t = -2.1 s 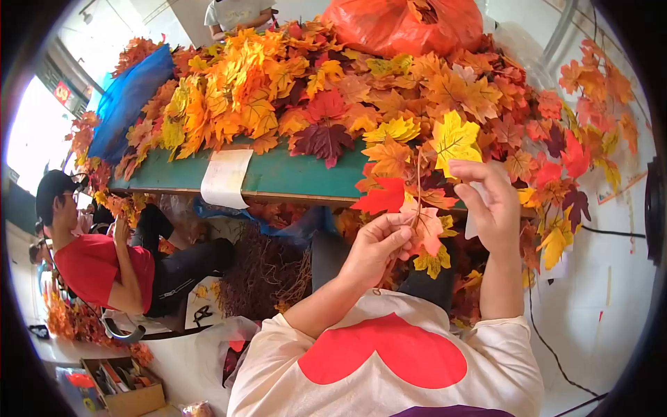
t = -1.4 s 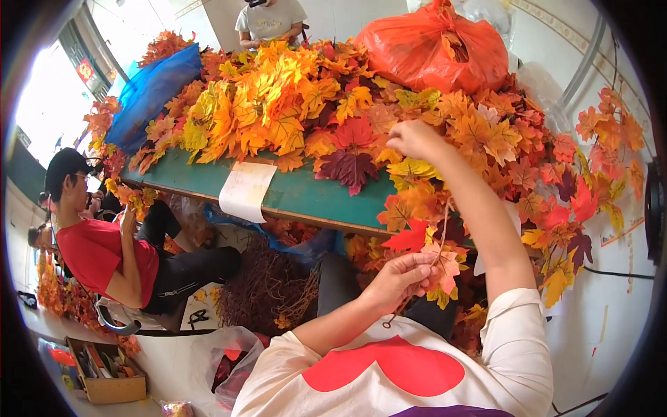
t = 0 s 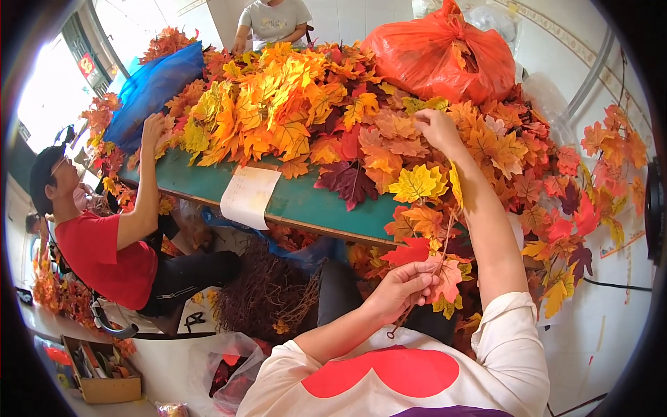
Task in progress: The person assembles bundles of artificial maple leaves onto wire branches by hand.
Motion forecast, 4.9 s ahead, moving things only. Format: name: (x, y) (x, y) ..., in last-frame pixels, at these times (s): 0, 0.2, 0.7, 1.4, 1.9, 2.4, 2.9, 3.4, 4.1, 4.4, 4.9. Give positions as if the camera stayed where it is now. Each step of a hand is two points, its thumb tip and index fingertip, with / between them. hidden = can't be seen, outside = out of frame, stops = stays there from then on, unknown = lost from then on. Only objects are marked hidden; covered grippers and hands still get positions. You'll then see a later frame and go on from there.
maple leaf garland on wire branch: (432, 240) (429, 239) (431, 238) (451, 235) (454, 241) (453, 240) (442, 243) (442, 243) (438, 244) stops
salmon maple leaf: hidden (395, 127) (397, 124) (525, 256) (470, 299) (472, 308) (468, 306) stops
left hand: (428, 276)/(436, 266) (430, 280)/(437, 270) (431, 281)/(439, 272) (453, 271)/(462, 259) (458, 261)/(470, 256) (462, 263)/(464, 268) (464, 272)/(460, 271) (466, 275)/(463, 274) (461, 273)/(462, 275) (463, 280)/(466, 273) (458, 284)/(461, 271)
right hand: (413, 123)/(417, 115) (396, 137)/(401, 131) (405, 115)/(408, 116) (538, 231)/(541, 229) (474, 280)/(479, 277) (477, 286)/(482, 283) (474, 291)/(479, 290) (474, 287)/(483, 285) (471, 286)/(481, 283) (475, 285)/(483, 282) (476, 280)/(482, 278)

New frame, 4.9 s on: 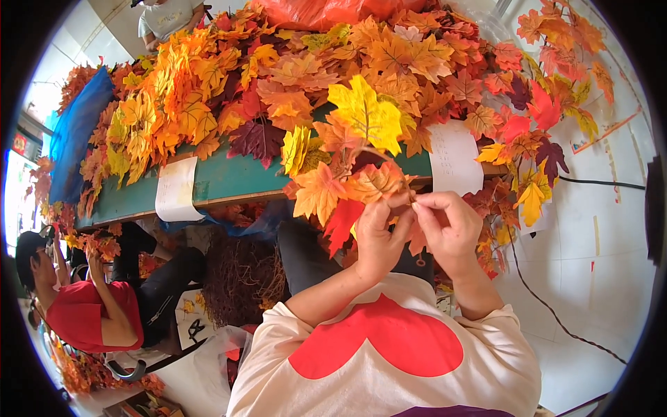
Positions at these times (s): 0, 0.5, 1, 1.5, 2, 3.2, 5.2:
maple leaf garland on wire branch: (363, 177) (368, 179) (355, 181) (337, 162) (334, 157) (335, 182) hidden
salmon maple leaf: (418, 236) (429, 197) (355, 179) hidden hidden hidden hidden
coral pink maple leaf: hidden hidden hidden (493, 104) (419, 134) (392, 187) hidden
left hand: (407, 212)/(404, 197) (402, 201)/(396, 180) (370, 202)/(370, 189) (332, 183)/(338, 175) (338, 166)/(350, 161) (344, 193)/(357, 181) (274, 224)/(261, 214)
right hand: (421, 204)/(428, 200) (406, 171)/(403, 162) (390, 171)/(371, 164) (470, 109)/(475, 103) (450, 141)/(455, 139) (381, 206)/(389, 200) unknown

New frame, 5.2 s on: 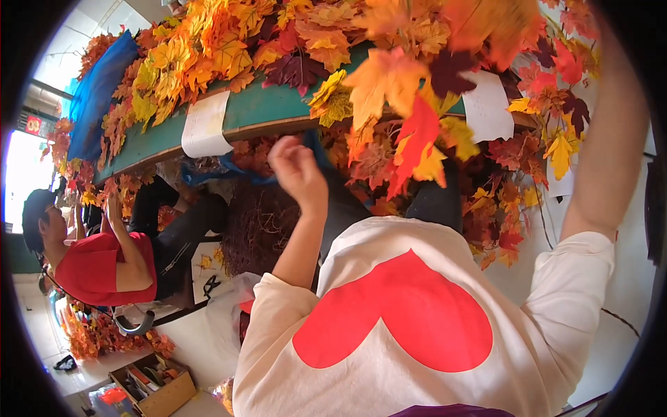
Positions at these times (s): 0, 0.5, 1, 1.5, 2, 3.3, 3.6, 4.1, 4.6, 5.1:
maple leaf garland on wire branch: hidden hidden (534, 143) hidden (590, 57) (574, 29) (577, 42) (524, 88) stops
left hand: (307, 148)/(295, 137) (408, 196)/(405, 180) (485, 165)/(478, 167) (522, 367)/(525, 362) (454, 218)/(467, 207) (372, 192)/(375, 186) (373, 186)/(375, 182) (345, 182)/(346, 176) (292, 224)/(289, 221) (315, 212)/(312, 205)

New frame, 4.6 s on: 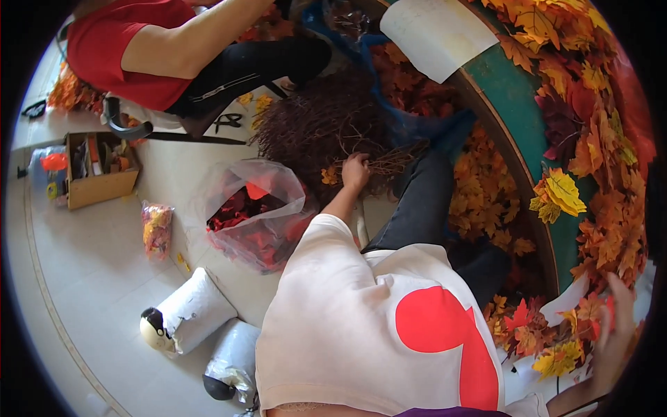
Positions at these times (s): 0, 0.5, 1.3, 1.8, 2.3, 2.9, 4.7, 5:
bare brown wire branches: (384, 162) (373, 171) (374, 178) (270, 165) (221, 409) (339, 262) (405, 197) (426, 198)
left hand: (367, 160)/(366, 154) (392, 171)/(396, 162) (332, 156)/(343, 162) (185, 142)/(197, 126) (70, 354)/(86, 378) (40, 201)/(56, 105) (378, 186)/(379, 183) (408, 201)/(407, 200)
right hand: (612, 315)/(619, 289) (537, 318)/(545, 290) (400, 178)/(395, 169) (482, 217)/(466, 196) (377, 222)/(404, 162) (396, 271)/(401, 237) (571, 201)/(593, 176) (588, 128)/(612, 124)

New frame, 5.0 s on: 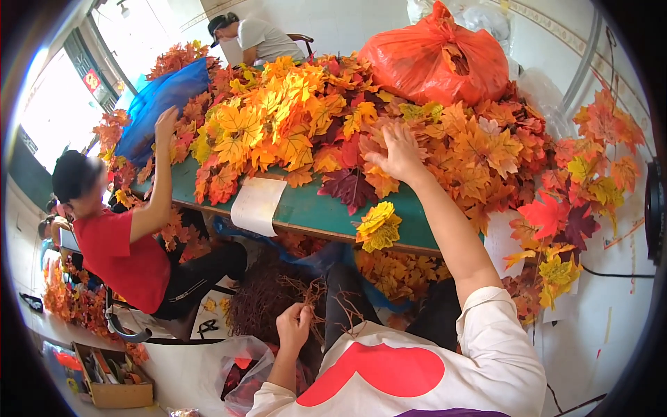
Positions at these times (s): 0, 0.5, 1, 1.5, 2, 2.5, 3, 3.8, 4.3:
bare brown wire branches: (318, 299) (319, 298) (323, 298) (236, 279) (254, 295) (307, 328) (326, 328) (291, 312) (326, 320)
left hand: (306, 308)/(309, 308) (310, 306)/(313, 305) (314, 303)/(318, 304) (202, 245)/(208, 253) (269, 277)/(267, 285) (330, 326)/(327, 328) (333, 322)/(329, 326) (339, 309)/(326, 308) (365, 312)/(353, 312)
right hand: (372, 157)/(390, 125) (398, 137)/(428, 127) (388, 143)/(414, 130) (396, 139)/(404, 134) (378, 148)/(377, 142) (370, 142)/(370, 138) (366, 133)/(384, 121) (393, 121)/(405, 109) (436, 127)/(450, 121)

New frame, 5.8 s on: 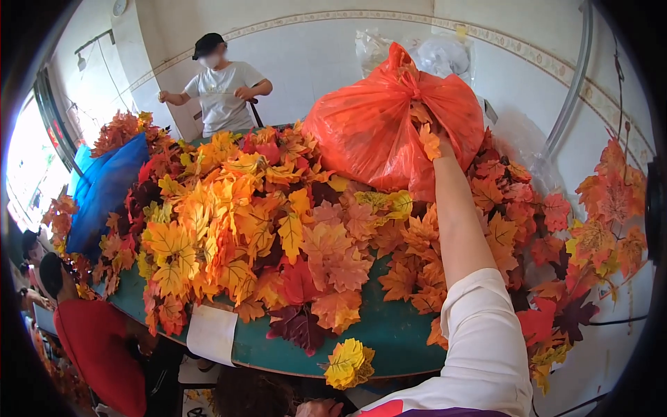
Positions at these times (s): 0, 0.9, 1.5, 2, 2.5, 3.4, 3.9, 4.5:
handful of peach-orange maple leaves: (425, 130) (405, 137) (407, 133) (399, 125) (398, 123) (301, 159) (282, 203) (265, 245)
left hand: (331, 407)/(328, 404) (336, 404)/(329, 404) (339, 404)/(330, 406) (342, 411)/(333, 414) (343, 414)/(334, 416) outside outside outside
right hand: (425, 134)/(422, 122) (399, 145)/(401, 142) (412, 127)/(415, 131) (411, 120)/(410, 120) (416, 115)/(407, 104) (313, 186)/(299, 175) (288, 228)/(271, 214) (260, 275)/(260, 263)

